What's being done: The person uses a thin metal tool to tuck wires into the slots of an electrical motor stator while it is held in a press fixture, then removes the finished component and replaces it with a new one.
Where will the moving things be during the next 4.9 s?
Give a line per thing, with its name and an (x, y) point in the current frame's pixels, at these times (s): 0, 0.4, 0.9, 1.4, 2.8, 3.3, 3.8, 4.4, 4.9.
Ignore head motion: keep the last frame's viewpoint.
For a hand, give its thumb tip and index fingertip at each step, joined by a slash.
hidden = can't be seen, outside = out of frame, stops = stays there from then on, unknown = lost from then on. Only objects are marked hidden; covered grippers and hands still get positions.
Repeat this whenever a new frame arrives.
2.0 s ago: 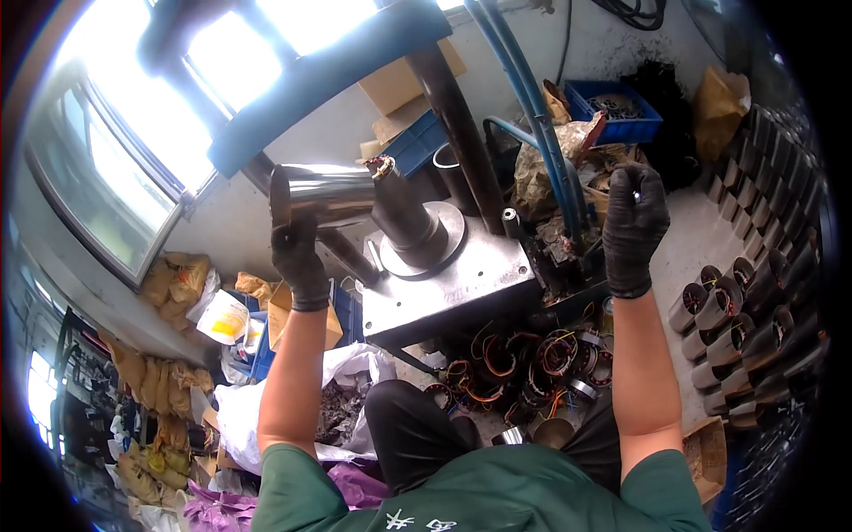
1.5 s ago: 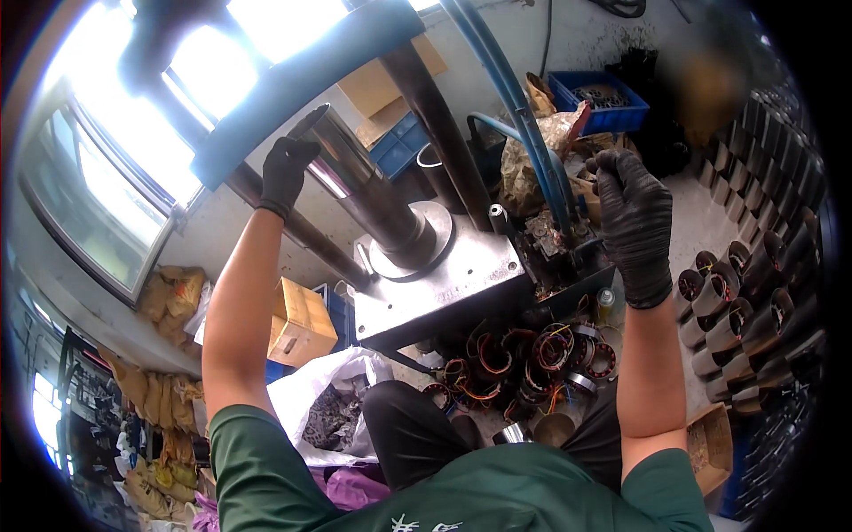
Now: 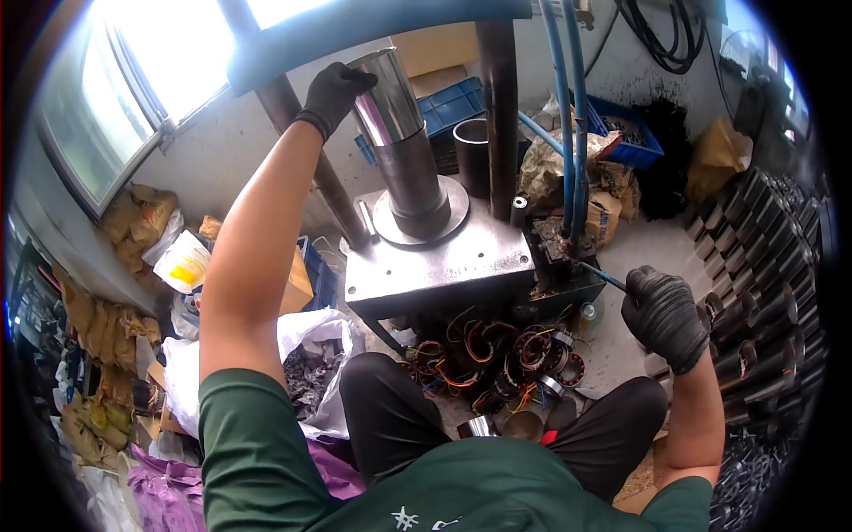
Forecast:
blue press lever with ball knob: (612, 281) (614, 286) (613, 309) (609, 315) (609, 310) (618, 236) (608, 308) stops
left hand: (375, 79)/(361, 82) (380, 81)/(366, 80) (379, 121)/(342, 107) (427, 250)/(419, 234) (435, 235)/(411, 206) (438, 231)/(414, 201) (436, 236)/(415, 207) stops
right hand: (632, 297)/(637, 291) (637, 319)/(636, 314) (634, 379)/(638, 372) (620, 390)/(634, 388) (634, 383)/(628, 371) (653, 172)/(644, 159) (627, 381)/(631, 372) (634, 376)/(632, 367) (637, 374)/(632, 365)

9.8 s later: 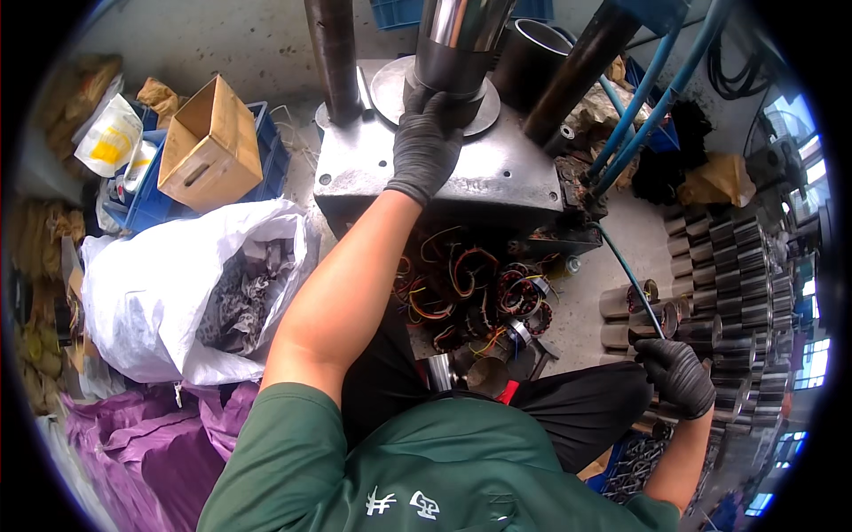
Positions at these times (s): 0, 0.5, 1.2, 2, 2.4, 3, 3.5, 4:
blue press lever with ball knob: (636, 283) (636, 278) (636, 282) (637, 277) (637, 277) (672, 211) stops
left hand: (456, 133)/(444, 91) (456, 134)/(444, 92) (458, 133)/(444, 92) (456, 132)/(446, 91) (456, 133)/(445, 92) (370, 147)/(351, 133) (483, 234)/(498, 205) (453, 186)/(442, 158)
right hand: (652, 357)/(642, 343) (655, 356)/(646, 343) (652, 362)/(642, 355) (653, 358)/(645, 351) (663, 340)/(655, 331) (736, 159)/(740, 148) (722, 140)/(718, 145) (725, 140)/(718, 138)

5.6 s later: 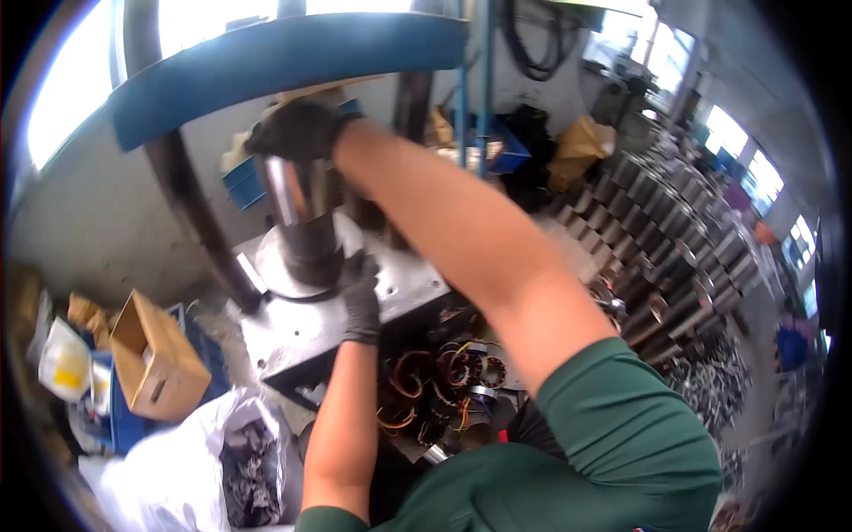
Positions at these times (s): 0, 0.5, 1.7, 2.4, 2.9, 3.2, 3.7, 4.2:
shiny steel tube housing: (298, 180) (354, 240) (469, 365) (610, 303) (590, 307) hidden hidden hidden
dark steel cylindrical fixture sleeve: (310, 239) (382, 230) (376, 297) (362, 296) (390, 295) (394, 293) (386, 294) (330, 218)
left hand: (381, 261)/(372, 252) (344, 278)/(334, 257) (355, 238)/(348, 237) (347, 230)/(334, 242) (351, 235)/(344, 229) (356, 283)/(331, 280) (364, 287)/(375, 296) (316, 239)/(340, 220)
right hand: (263, 159)/(273, 137) (378, 281)/(343, 253) (514, 355)/(477, 345) (610, 278)/(607, 279) (604, 279)/(605, 272) (507, 356)/(494, 334) (397, 302)/(386, 292) (336, 231)/(325, 236)

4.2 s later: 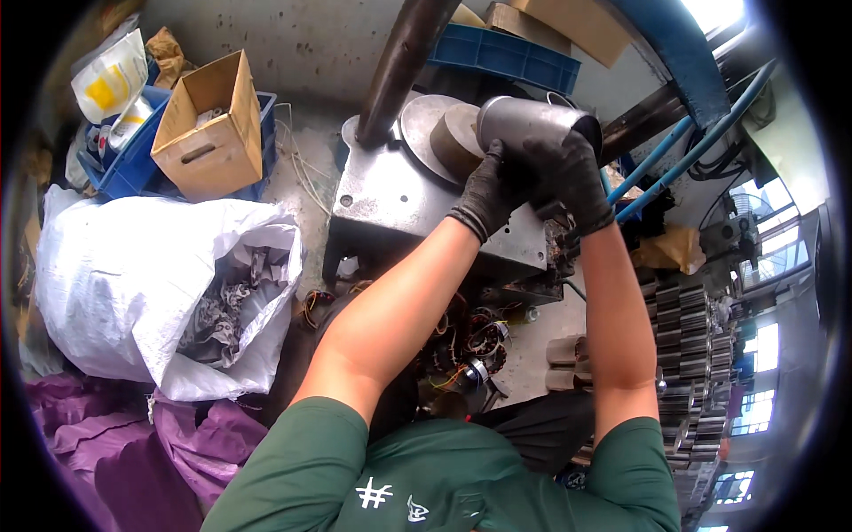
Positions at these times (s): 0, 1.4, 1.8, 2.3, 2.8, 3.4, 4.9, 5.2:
dark steel cylindrical fixture sleeve: (535, 134) (485, 129) (510, 122) stops
motor stator with copper windings: hidden (435, 304) (535, 279) (562, 279) (559, 275) (515, 252) (499, 217) (505, 221)
left hand: (499, 138)/(528, 142) (485, 161)/(483, 161) (514, 218)/(507, 217) (534, 268)/(545, 242) (549, 282)/(545, 242) (518, 250)/(510, 224) (498, 228)/(503, 233) (507, 233)/(510, 236)
right hand: (532, 149)/(522, 144) (423, 325)/(427, 301) (579, 281)/(563, 250) (600, 272)/(581, 267) (593, 268)/(572, 264) (559, 230)/(550, 223) (570, 295)/(555, 271) (566, 285)/(551, 270)

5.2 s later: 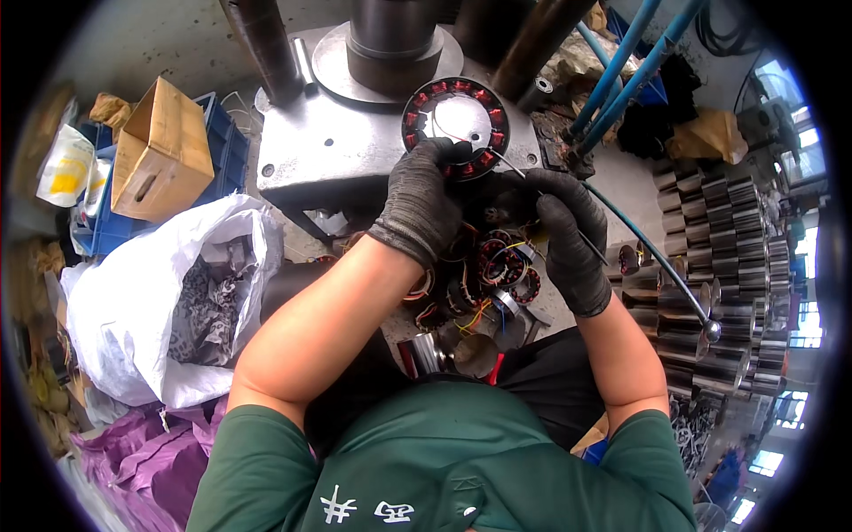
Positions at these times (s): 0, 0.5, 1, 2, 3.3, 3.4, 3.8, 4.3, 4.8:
motor stator with copper windings: (455, 128) (456, 128) (461, 137) (462, 137) (511, 151) (520, 157) (474, 142) stops
thin metal pick tool: (549, 202) (549, 197) (544, 191) (562, 200) (580, 196) (591, 193) (596, 179) (580, 203) (559, 222)
left hand: (460, 142)/(470, 145) (458, 146)/(472, 149) (456, 150)/(475, 154) (466, 157)/(481, 160) (507, 164)/(496, 142) (508, 168)/(499, 142) (472, 166)/(480, 155) (477, 166)/(481, 151) (487, 161)/(474, 130)
right hand: (547, 198)/(524, 179) (540, 186)/(521, 169) (551, 187)/(526, 166) (552, 192)/(536, 178) (547, 179)/(544, 158) (556, 171)/(556, 152) (612, 189)/(590, 162) (576, 200)/(559, 186) (544, 206)/(532, 195)

